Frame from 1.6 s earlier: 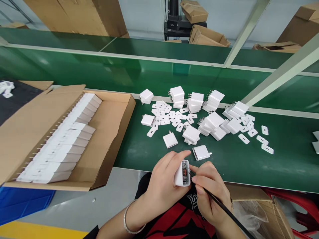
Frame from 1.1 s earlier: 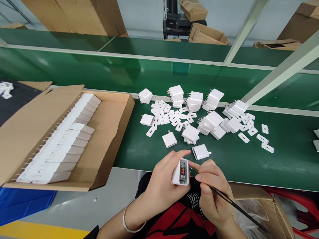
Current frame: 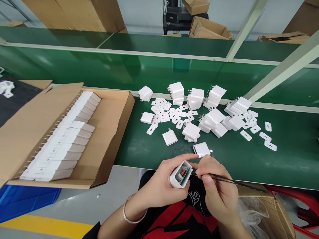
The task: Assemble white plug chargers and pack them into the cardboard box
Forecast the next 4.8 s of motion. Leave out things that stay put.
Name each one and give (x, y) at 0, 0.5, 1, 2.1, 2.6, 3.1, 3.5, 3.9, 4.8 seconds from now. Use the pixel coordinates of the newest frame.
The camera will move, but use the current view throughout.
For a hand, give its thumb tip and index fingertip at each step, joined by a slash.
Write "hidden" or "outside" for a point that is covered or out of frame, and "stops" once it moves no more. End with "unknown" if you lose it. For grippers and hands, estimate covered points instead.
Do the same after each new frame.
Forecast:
black tweezers: (227, 180) (231, 183) (226, 176) (223, 178) (231, 197) (231, 195) (247, 178) (246, 176) (226, 193)
left hand: (186, 184)/(200, 157) (185, 186)/(200, 157) (185, 182)/(198, 156) (184, 183)/(198, 157) (184, 179)/(193, 155) (183, 179)/(192, 154) (182, 174)/(192, 153) (184, 178)/(192, 157) (182, 181)/(191, 153)
right hand: (203, 175)/(197, 175) (203, 176)/(199, 175) (209, 172)/(200, 175) (200, 174)/(193, 176) (202, 190)/(197, 185) (206, 186)/(200, 182) (231, 169)/(222, 170) (233, 170)/(222, 169) (198, 185)/(191, 179)

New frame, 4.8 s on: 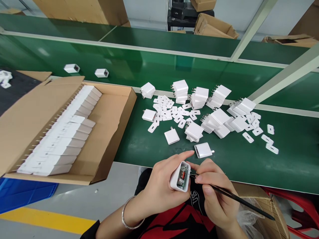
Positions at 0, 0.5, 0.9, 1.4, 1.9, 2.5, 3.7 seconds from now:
white plug charger: (180, 177) (180, 177) (180, 177) (180, 177) (175, 168) (177, 158) (185, 164)
black tweezers: (232, 196) (235, 199) (234, 202) (219, 213) (251, 194) (229, 148) (229, 148)
white slotted end cap: (248, 137) (248, 137) (248, 137) (248, 137) (248, 137) (250, 139) (187, 169)
left hand: (185, 182)/(195, 153) (184, 183)/(195, 154) (184, 182)/(195, 154) (188, 181)/(194, 154) (181, 170)/(180, 151) (181, 159)/(182, 150) (183, 163)/(192, 157)
right hand: (202, 186)/(196, 180) (204, 189)/(199, 183) (201, 189)/(196, 184) (195, 187)/(188, 189) (225, 171)/(221, 172) (246, 137)/(248, 137) (189, 159)/(188, 150)

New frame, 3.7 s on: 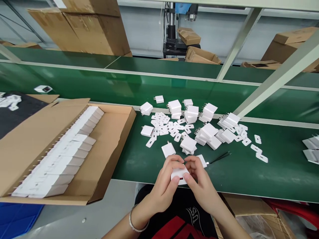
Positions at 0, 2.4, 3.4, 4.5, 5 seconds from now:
white plug charger: (179, 175) hidden (184, 175) (163, 165) (93, 129)
white slotted end cap: (181, 179) hidden (184, 187) (166, 176) hidden
white plug charger: (159, 99) (233, 131) (238, 131) stops
right hand: (183, 170)/(182, 162) (233, 137)/(232, 131) (185, 182)/(185, 163) (178, 171)/(174, 156) unknown

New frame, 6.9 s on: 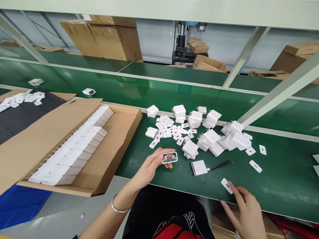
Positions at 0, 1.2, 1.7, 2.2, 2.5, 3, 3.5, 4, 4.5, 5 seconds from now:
white plug charger: (169, 157) (177, 171) (176, 168) (176, 168) (177, 171) (176, 174) (177, 173) (177, 173) (176, 174) (173, 172)
white slotted end cap: (227, 186) (175, 171) (174, 168) (174, 168) (175, 172) (174, 177) (175, 176) (176, 174) (174, 176) (171, 176)
left hand: (163, 153)/(175, 152) (173, 166)/(182, 165) (169, 162)/(178, 163) (169, 164)/(178, 165) (169, 166)/(180, 166) (172, 176)/(182, 170) (173, 171)/(184, 170) (175, 173)/(183, 166) (169, 170)/(182, 167) (171, 172)/(181, 172)
right hand: (224, 199)/(229, 182) (182, 172)/(181, 172) (188, 168)/(186, 162) (187, 169)/(181, 166) (184, 168)/(180, 162) (183, 174)/(178, 164) (182, 173)/(178, 164) (183, 168)/(178, 166) (176, 174)/(178, 165) (179, 169)/(174, 166)

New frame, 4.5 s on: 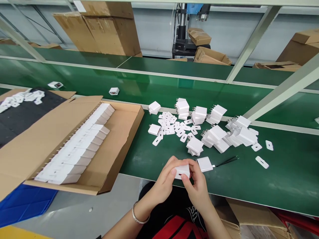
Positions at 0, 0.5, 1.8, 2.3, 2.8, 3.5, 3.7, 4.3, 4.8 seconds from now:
white plug charger: (182, 171) (178, 169) (160, 167) (109, 119) hidden hidden hidden hidden hidden
white slotted end cap: (181, 175) (179, 175) (163, 176) hidden hidden hidden hidden hidden hidden
white slotted end cap: (262, 162) (262, 162) (262, 162) (262, 162) (262, 162) (263, 165) (265, 166) (253, 163) (217, 165)
white plug charger: (114, 91) (114, 91) (114, 91) (114, 91) (114, 91) (205, 72) (236, 40) (202, 112) (204, 161)
left hand: (175, 168)/(188, 165) (177, 170)/(186, 170) (156, 166)/(158, 156) (112, 121)/(110, 116) (128, 111)/(123, 106) (186, 88)/(184, 88) (182, 74)/(184, 81) (182, 106)/(193, 113) (190, 135)/(195, 150)
right hand: (182, 172)/(183, 162) (184, 167)/(179, 163) (165, 175)/(166, 154) (214, 176)/(213, 170) (259, 161)/(274, 156) (259, 163)/(260, 165) (259, 166)/(259, 166) (252, 167)/(251, 162) (218, 168)/(217, 159)

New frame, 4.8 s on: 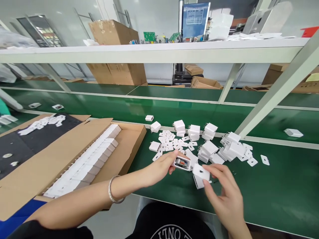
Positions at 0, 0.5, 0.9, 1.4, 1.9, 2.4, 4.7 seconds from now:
white slotted end cap: (201, 172) (185, 173) (184, 177) (172, 178) (161, 178) (167, 176) hidden
white plug charger: (182, 163) (184, 171) (183, 175) (169, 175) (155, 172) (163, 172) (122, 139)
left hand: (180, 147)/(188, 162) (183, 166)/(193, 168) (184, 173)/(192, 169) (168, 171)/(179, 171) (155, 173)/(160, 160) (116, 175)/(124, 161) (118, 141)/(116, 139)
right hand: (206, 177)/(203, 168) (194, 173)/(187, 163) (189, 169)/(183, 168) (173, 174)/(170, 172) (162, 177)/(163, 171) (168, 175)/(169, 170) (249, 170)/(251, 164)

